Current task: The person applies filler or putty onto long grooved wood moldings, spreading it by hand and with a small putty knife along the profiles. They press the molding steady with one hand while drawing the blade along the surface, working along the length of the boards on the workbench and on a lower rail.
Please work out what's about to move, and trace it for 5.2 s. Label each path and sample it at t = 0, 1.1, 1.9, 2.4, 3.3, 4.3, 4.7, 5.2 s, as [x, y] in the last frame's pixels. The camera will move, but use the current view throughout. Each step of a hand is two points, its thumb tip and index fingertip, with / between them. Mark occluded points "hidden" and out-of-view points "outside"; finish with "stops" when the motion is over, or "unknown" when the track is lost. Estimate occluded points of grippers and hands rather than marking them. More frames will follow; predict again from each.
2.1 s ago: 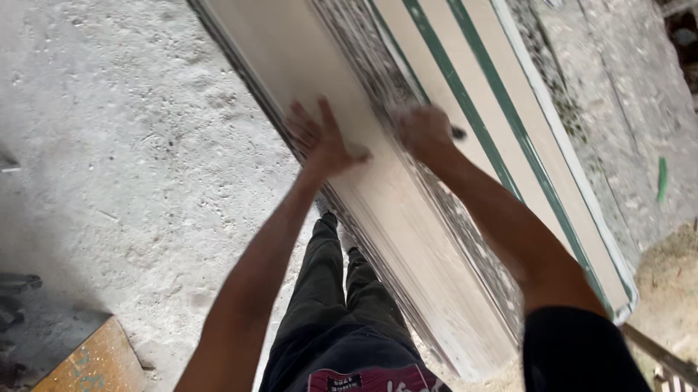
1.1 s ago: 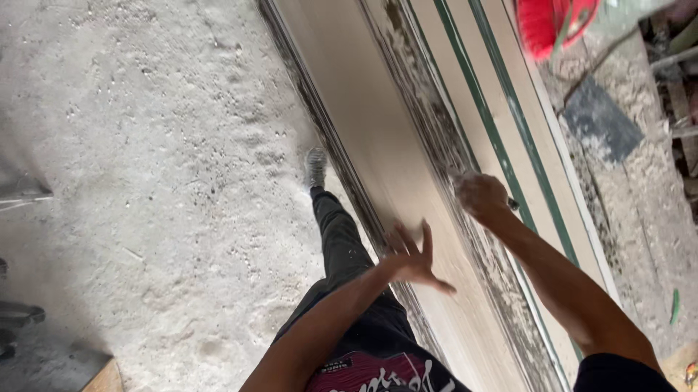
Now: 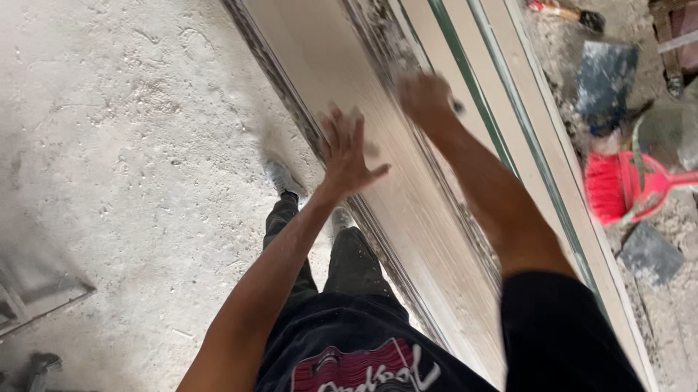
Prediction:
putty knife with black handle: [430, 94] [442, 110] outside outside outside outside outside outside
left hand: [391, 169]/[362, 111] [333, 75]/outside [315, 78]/[290, 24] [222, 11]/outside outside outside outside outside
right hand: [401, 84]/[409, 89] [413, 98]/[404, 74] outside outside outside outside outside outside

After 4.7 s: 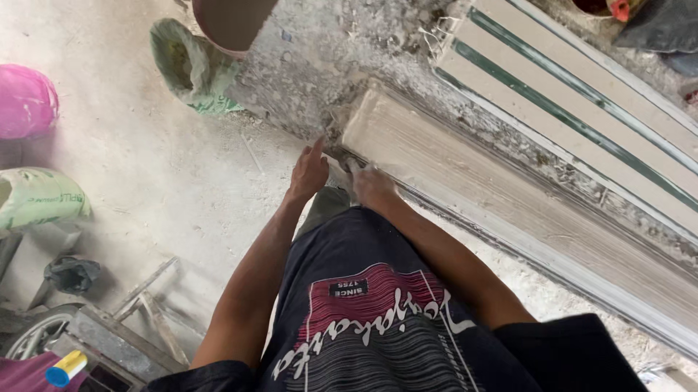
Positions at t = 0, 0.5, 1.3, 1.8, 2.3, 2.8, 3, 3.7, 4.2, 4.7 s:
putty knife with black handle: [356, 170] [384, 183] [353, 191] [322, 186] [326, 188] [332, 187] [328, 193] [328, 187] [332, 174] [347, 186]
left hand: [324, 159]/[321, 137] [319, 157]/[322, 137] [311, 144]/[318, 133] [338, 160]/[346, 155] [346, 163]/[348, 161] [329, 174]/[346, 167] [323, 177]/[341, 172] [325, 174]/[336, 171] [341, 157]/[345, 156] [348, 159]/[346, 160]
right hand: [350, 180]/[353, 165] [377, 186]/[374, 166] [350, 189]/[356, 185] [335, 161]/[344, 169] [341, 164]/[343, 171] [347, 164]/[349, 173] [343, 167]/[344, 179] [347, 160]/[346, 169] [344, 152]/[347, 164] [358, 154]/[364, 169]

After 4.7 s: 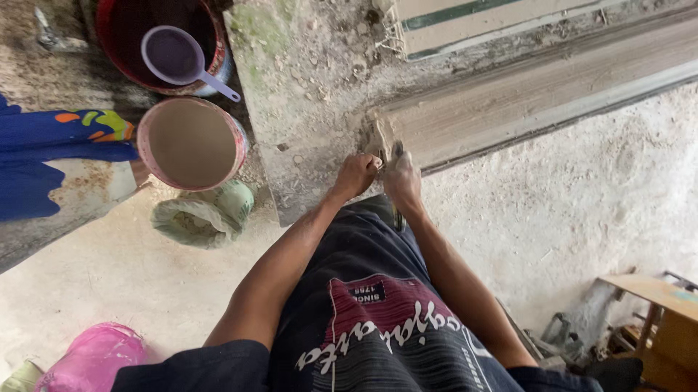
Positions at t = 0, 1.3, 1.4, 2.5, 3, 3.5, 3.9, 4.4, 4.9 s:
putty knife with black handle: [399, 180] [386, 199] [379, 195] [368, 187] [349, 207] [378, 218] [392, 215] [382, 199] [407, 189]
left hand: [378, 160]/[374, 162] [384, 155]/[385, 147] [379, 153]/[386, 144] [366, 149]/[369, 130] [363, 166]/[359, 139] [357, 161]/[362, 130] [349, 157]/[344, 143] [216, 223]/[178, 214] [261, 198]/[259, 201]
right hand: [386, 151]/[397, 156] [388, 202]/[387, 184] [379, 208]/[381, 190] [360, 186]/[364, 164] [349, 224]/[350, 202] [377, 237]/[383, 216] [389, 229]/[395, 210] [378, 217]/[389, 187] [410, 203]/[409, 193]

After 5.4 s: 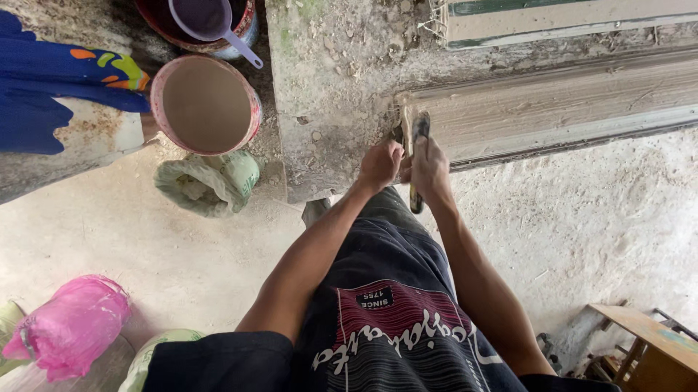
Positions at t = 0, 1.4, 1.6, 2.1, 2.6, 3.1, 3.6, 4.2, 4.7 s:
putty knife with black handle: [419, 158] [422, 133] [429, 109] [402, 130] [454, 159] [394, 144] [396, 146] [383, 174] [379, 171]
left hand: [404, 153]/[398, 144] [391, 121]/[386, 129] [402, 134]/[389, 125] [407, 135]/[389, 111] [401, 121]/[392, 119] [380, 101]/[388, 93] [381, 93]/[394, 92] [374, 94]/[390, 86] [377, 89]/[393, 77]
right hand: [422, 140]/[414, 146] [402, 117]/[403, 125] [417, 116]/[414, 112] [396, 133]/[405, 133] [439, 138]/[444, 133] [386, 167]/[402, 144] [389, 161]/[398, 141] [379, 181]/[385, 169] [375, 176]/[382, 159]

